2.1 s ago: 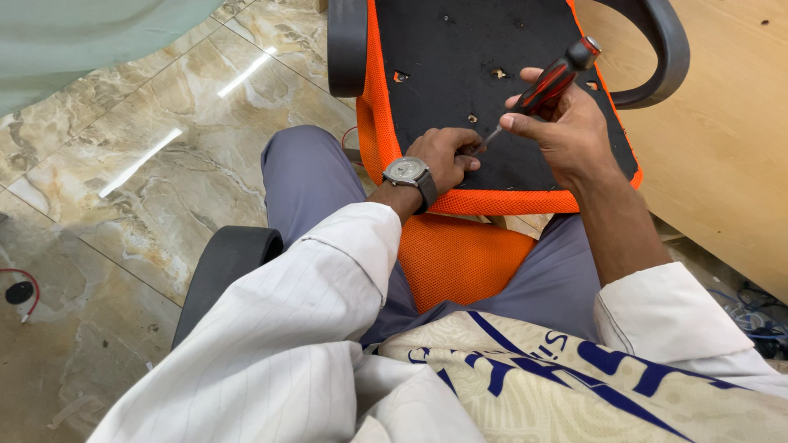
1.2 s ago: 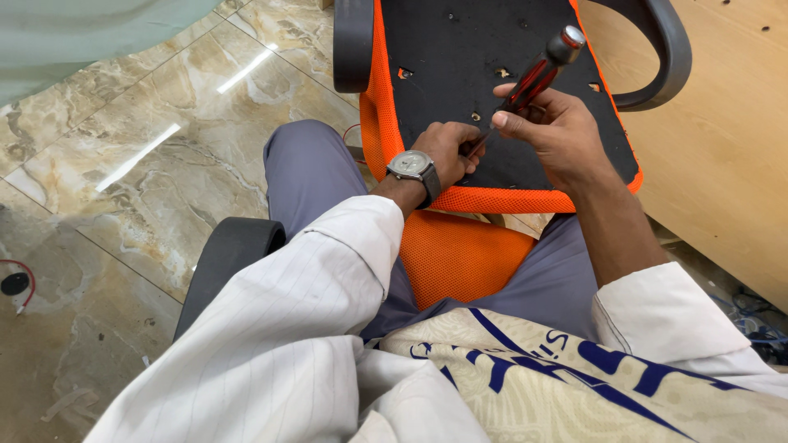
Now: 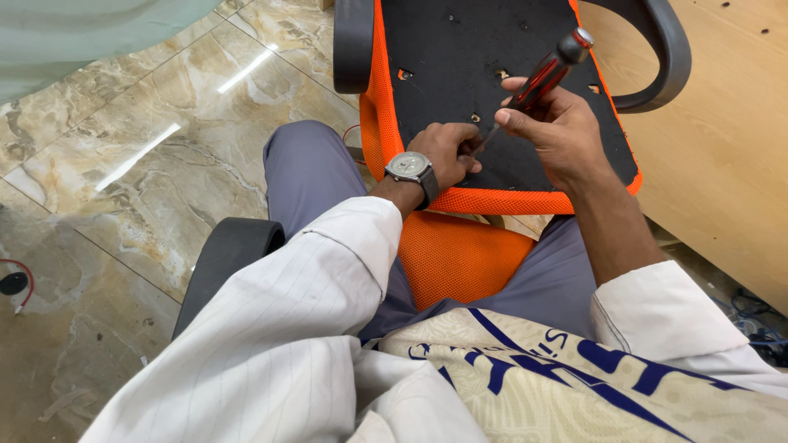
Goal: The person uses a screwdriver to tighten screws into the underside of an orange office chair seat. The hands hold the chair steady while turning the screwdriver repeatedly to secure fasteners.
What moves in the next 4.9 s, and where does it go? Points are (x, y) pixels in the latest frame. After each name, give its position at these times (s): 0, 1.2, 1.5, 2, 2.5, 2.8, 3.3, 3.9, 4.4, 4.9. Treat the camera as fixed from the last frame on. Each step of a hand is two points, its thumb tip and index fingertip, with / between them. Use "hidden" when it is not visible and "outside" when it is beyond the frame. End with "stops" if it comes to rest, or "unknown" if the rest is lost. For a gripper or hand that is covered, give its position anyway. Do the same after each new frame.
right hand: (501, 115)/(507, 86) (508, 119)/(513, 71) (500, 108)/(500, 85) (499, 108)/(501, 82) (507, 111)/(511, 80) (503, 115)/(506, 75) (501, 113)/(504, 86) (501, 109)/(506, 84) (497, 117)/(508, 82) (499, 112)/(510, 77)

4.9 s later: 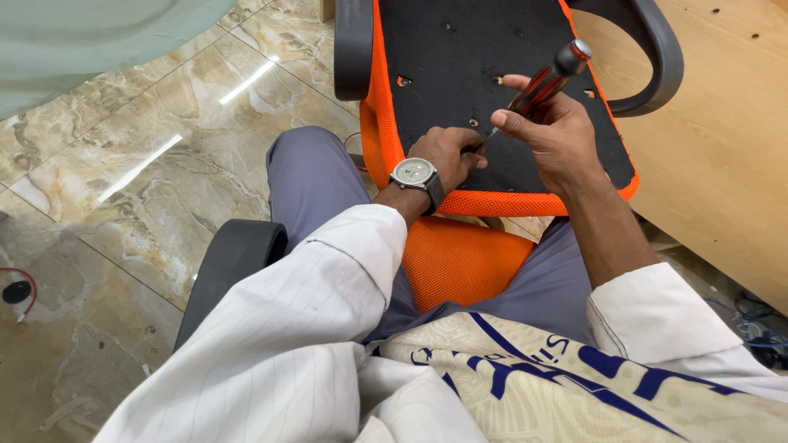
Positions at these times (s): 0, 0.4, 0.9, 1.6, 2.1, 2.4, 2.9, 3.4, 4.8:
left hand: (485, 159)/(477, 156) (482, 159)/(484, 155) (472, 162)/(477, 157) (470, 163)/(474, 154) (477, 157)/(478, 161) (481, 161)/(477, 156) (482, 162)/(477, 156) (473, 168)/(474, 158) (470, 169)/(480, 155)

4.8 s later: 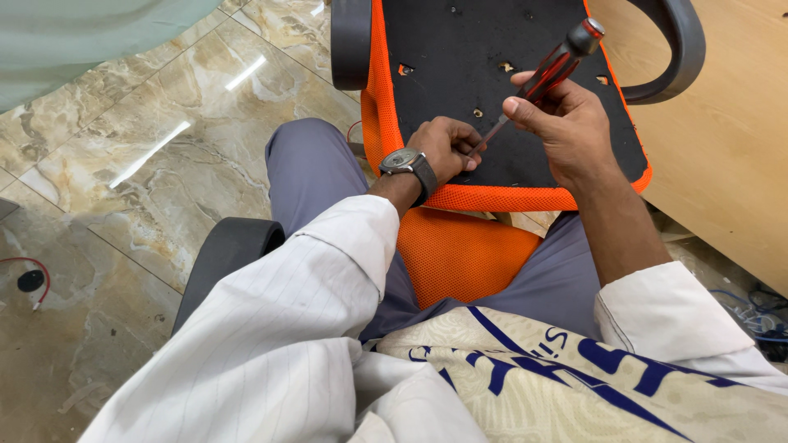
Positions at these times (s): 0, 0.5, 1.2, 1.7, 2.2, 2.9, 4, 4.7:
left hand: (472, 162)/(482, 148) (470, 176)/(477, 152) (483, 149)/(492, 129) (484, 148)/(484, 142) (486, 151)/(479, 148) (469, 165)/(475, 148) (473, 166)/(475, 148) (467, 158)/(482, 147)

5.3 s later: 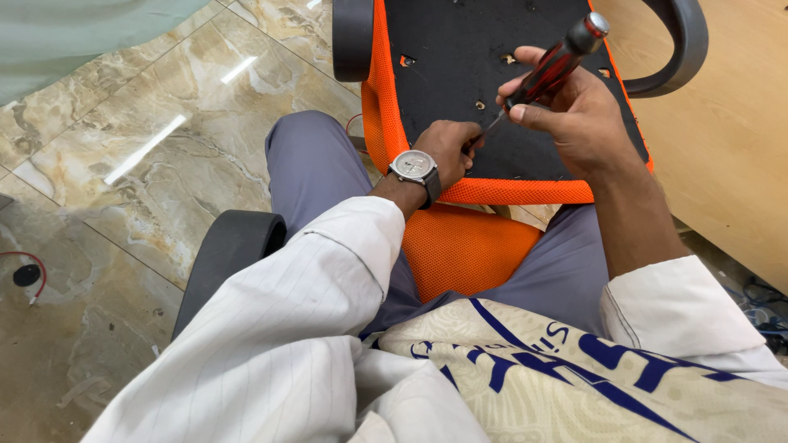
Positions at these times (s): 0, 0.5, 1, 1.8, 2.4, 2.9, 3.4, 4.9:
left hand: (468, 154)/(475, 148) (472, 154)/(479, 148) (476, 156)/(488, 141) (469, 152)/(485, 146) (471, 157)/(481, 147) (478, 151)/(477, 146) (480, 170)/(475, 149) (492, 149)/(486, 139)

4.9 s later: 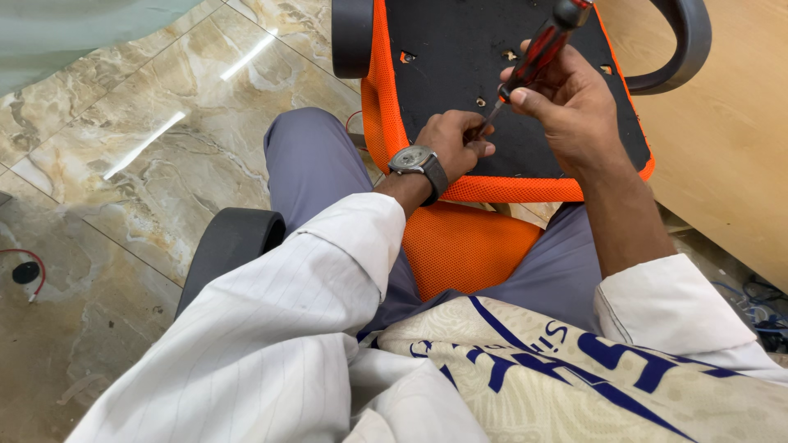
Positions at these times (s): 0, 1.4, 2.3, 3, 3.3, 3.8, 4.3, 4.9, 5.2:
red and black screwdriver: (538, 58) (539, 61) (552, 71) (544, 61) (547, 67) (534, 65) (528, 64) (563, 87) (565, 84)
left hand: (491, 147)/(485, 137) (483, 142)/(483, 137) (474, 142)/(482, 139) (468, 152)/(475, 146) (474, 161)/(469, 148) (464, 157)/(469, 154) (471, 163)/(469, 152) (473, 160)/(470, 147) (467, 152)/(481, 137)
right hand: (514, 95)/(525, 50) (510, 103)/(514, 62) (510, 104)/(524, 57) (506, 103)/(515, 62) (499, 97)/(503, 75) (505, 114)/(508, 60) (492, 106)/(502, 84) (511, 105)/(521, 77) (514, 104)/(532, 65)

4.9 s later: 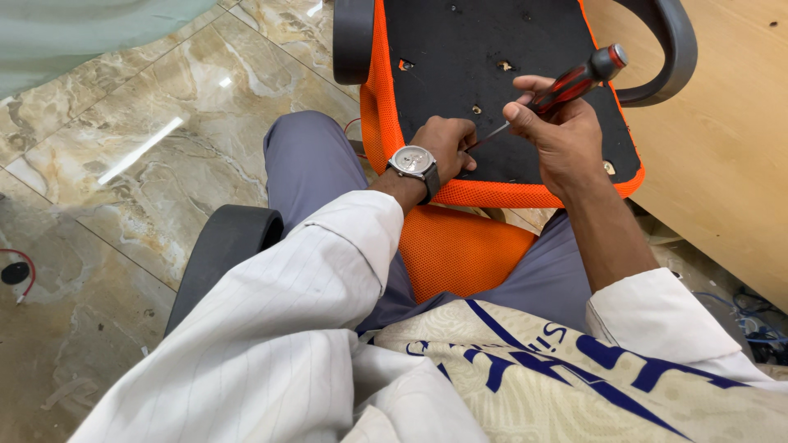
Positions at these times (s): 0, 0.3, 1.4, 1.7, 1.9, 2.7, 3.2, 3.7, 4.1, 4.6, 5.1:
red and black screwdriver: (560, 92) (562, 89) (552, 78) (542, 81) (545, 81) (537, 73) (537, 76) (534, 63) (541, 77) (559, 74) (557, 78)
left hand: (472, 163)/(468, 149) (465, 154)/(479, 140) (469, 159)/(472, 141) (466, 148)/(483, 144) (467, 144)/(482, 144) (467, 164)/(481, 148) (472, 146)/(476, 149) (473, 151)/(482, 146) (463, 150)/(477, 145) (468, 149)/(474, 142) (462, 161)/(467, 158)
right hand: (510, 108)/(520, 82) (513, 107)/(531, 70) (513, 112)/(531, 58) (510, 119)/(512, 66) (501, 111)/(507, 78) (503, 111)/(513, 59) (494, 109)/(495, 84) (506, 100)/(507, 76) (509, 109)/(515, 87) (530, 98)/(545, 68) (526, 101)/(542, 74)

